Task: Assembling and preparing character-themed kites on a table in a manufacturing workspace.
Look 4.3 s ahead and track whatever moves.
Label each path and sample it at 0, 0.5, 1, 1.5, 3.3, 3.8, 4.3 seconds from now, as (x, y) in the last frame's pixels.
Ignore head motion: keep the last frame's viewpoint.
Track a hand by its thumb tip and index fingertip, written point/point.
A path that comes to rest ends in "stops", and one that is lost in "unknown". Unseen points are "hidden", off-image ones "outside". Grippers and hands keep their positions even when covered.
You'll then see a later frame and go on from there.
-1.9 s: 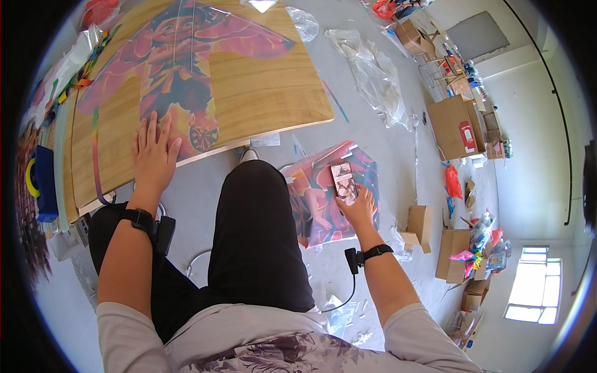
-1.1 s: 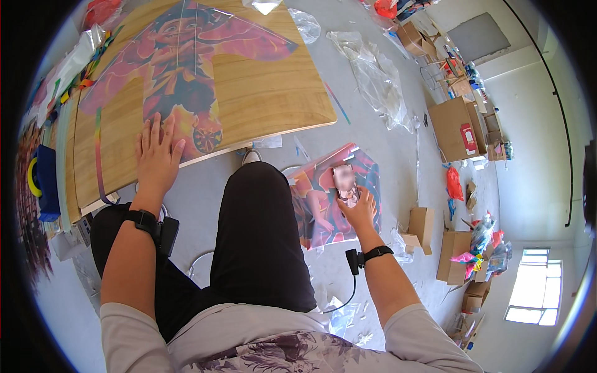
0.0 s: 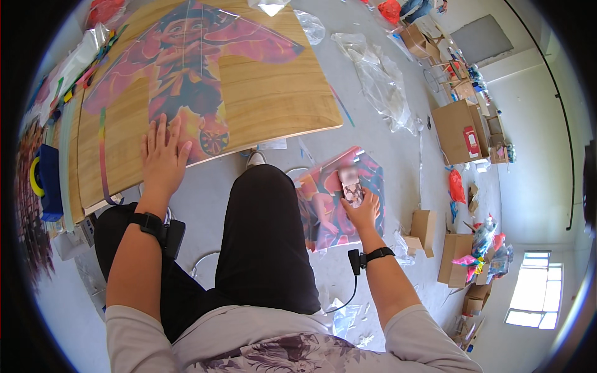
rainbow ribbon kite tail: hidden hidden hidden hidden (91, 76) (93, 75) (75, 84)
right hand: (342, 202)/(364, 189) (342, 201)/(363, 188) (340, 193)/(357, 181) (259, 212)/(252, 199) (265, 207)/(261, 206) stops

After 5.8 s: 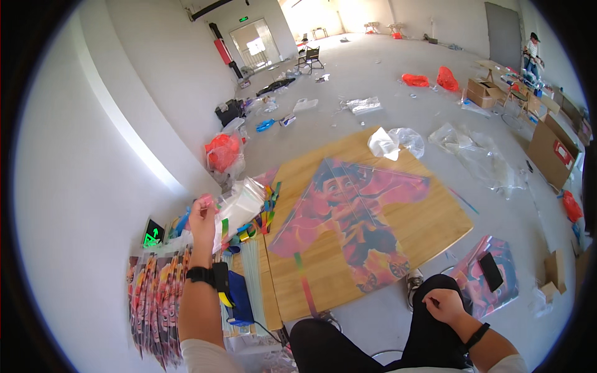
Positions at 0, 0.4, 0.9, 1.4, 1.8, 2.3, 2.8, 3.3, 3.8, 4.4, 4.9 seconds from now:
rainbow ribbon kite tail: (206, 202) (344, 314) (384, 333) (385, 341) (386, 333) (389, 328) (401, 324) (408, 322) (410, 316) (416, 319) (416, 319)
left hand: (214, 205)/(212, 196) (343, 301)/(328, 267) (387, 346)/(374, 317) (379, 334)/(374, 333) (387, 336)/(383, 333) (390, 335)/(386, 331) (251, 303)/(247, 300) (224, 294)/(235, 302) (222, 301)/(229, 308) (238, 320)/(242, 326) (238, 319)/(233, 320)
right hand: (429, 302)/(427, 302) (400, 309)/(396, 298) (383, 331)/(379, 329) (388, 349)/(389, 347) (394, 338)/(396, 333) (396, 334)/(396, 329) (425, 318)/(427, 315) (418, 318)/(421, 317) stops

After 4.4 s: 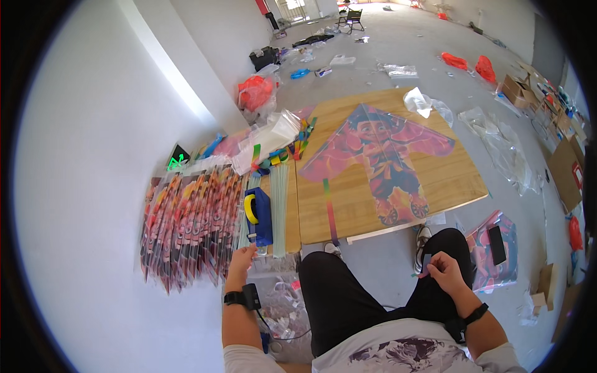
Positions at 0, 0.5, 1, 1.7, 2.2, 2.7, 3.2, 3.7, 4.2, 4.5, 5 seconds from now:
rainbow ribbon kite tail: (425, 267) (426, 267) (419, 267) (412, 293) (413, 286) (412, 285) (411, 278) (407, 275) (415, 263) (417, 258) (412, 268)
piece of clear tape: (252, 245) (251, 241) (312, 254) (397, 262) (398, 265) (393, 265) (382, 261) (395, 266) (395, 268) (403, 263) (411, 257)
left hand: (254, 244)/(256, 252) (252, 246)/(247, 247) (311, 253)/(311, 250) (393, 265)/(390, 258) (394, 266)/(394, 261) (394, 267)/(390, 257) (390, 271)/(385, 261) (408, 278)/(387, 232) (399, 275)/(385, 235) (392, 272)/(401, 261) (387, 257)/(408, 256)
right hand: (428, 267)/(432, 266) (427, 267)/(431, 266) (419, 270)/(424, 267) (413, 296)/(420, 290) (415, 290)/(420, 286) (418, 286)/(421, 283) (418, 279)/(421, 277) (410, 283)/(412, 276) (418, 269)/(417, 267) (420, 264)/(421, 261) (413, 271)/(412, 267)

